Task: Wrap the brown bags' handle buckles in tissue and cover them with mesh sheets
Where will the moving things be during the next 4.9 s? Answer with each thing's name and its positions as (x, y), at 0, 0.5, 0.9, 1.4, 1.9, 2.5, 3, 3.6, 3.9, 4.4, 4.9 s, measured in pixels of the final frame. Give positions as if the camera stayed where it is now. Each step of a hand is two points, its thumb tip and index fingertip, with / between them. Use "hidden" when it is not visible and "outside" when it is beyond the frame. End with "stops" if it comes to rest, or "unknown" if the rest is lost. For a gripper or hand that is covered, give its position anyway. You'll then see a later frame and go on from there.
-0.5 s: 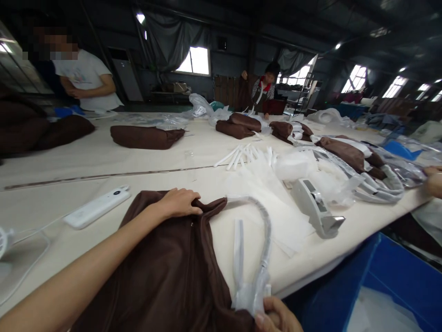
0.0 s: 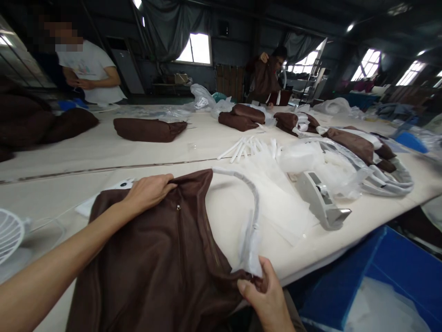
brown handbag with wrapped handle: (155, 258) (182, 232) (182, 236) (197, 217) (199, 208) (194, 217) (197, 218) (194, 222) (190, 219) (191, 226) hidden
left hand: (173, 184)/(170, 187) (128, 192)/(127, 208) (186, 186)/(187, 190) (213, 178)/(218, 178) (230, 181)/(233, 182) (212, 173)/(219, 171) (208, 175)/(213, 174) (205, 184)/(212, 179) (214, 165)/(221, 168) (216, 177)/(221, 176) unknown
right hand: (239, 280)/(247, 262) (259, 171)/(259, 170) (251, 198)/(251, 198) (231, 201)/(225, 199) (229, 199)/(217, 200) (235, 206)/(232, 213) (221, 180)/(222, 179) (223, 187)/(225, 181) (222, 191)/(221, 183) (227, 185)/(227, 181) (245, 196)/(247, 191)

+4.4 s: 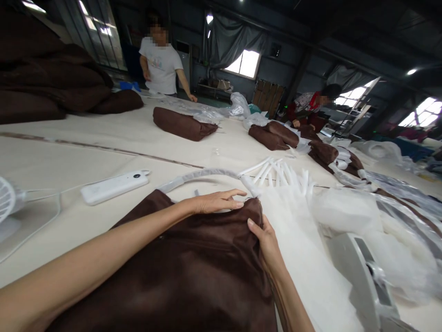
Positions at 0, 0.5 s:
right hand: (249, 224)/(248, 215) (268, 247)/(269, 235)

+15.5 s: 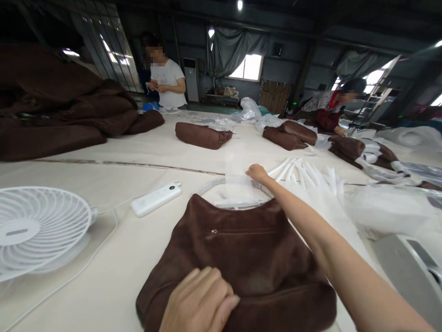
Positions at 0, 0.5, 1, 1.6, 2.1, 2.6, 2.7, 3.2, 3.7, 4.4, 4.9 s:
brown handbag with wrapped handle: (238, 263) (238, 260) (243, 256) (253, 259) (247, 257) (248, 262) (246, 261) (250, 258) (252, 259) (239, 255) (227, 253)
left hand: (232, 295)/(229, 309) (209, 314)/(209, 280) (232, 307)/(243, 267) (188, 299)/(199, 280) (188, 294)/(187, 284) (167, 302)/(175, 307) (167, 303)/(176, 308) (162, 305)/(164, 290) (174, 301)/(173, 288) (155, 280)/(145, 252) (229, 282)/(240, 253)
right hand: (243, 173)/(246, 172) (310, 316)/(293, 277) (292, 294)/(284, 263) (298, 290)/(292, 289) (309, 292)/(310, 271) (324, 305)/(301, 304) (316, 310)/(299, 314) (282, 314)/(254, 307) (243, 308)/(232, 289) (228, 330)/(209, 308) outside/(253, 292)

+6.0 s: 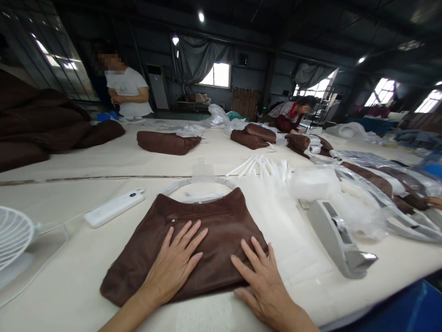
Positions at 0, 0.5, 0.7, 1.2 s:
right hand: (241, 283)/(232, 256) (236, 253)/(228, 251) (218, 196)/(216, 192) (206, 177)/(208, 179)

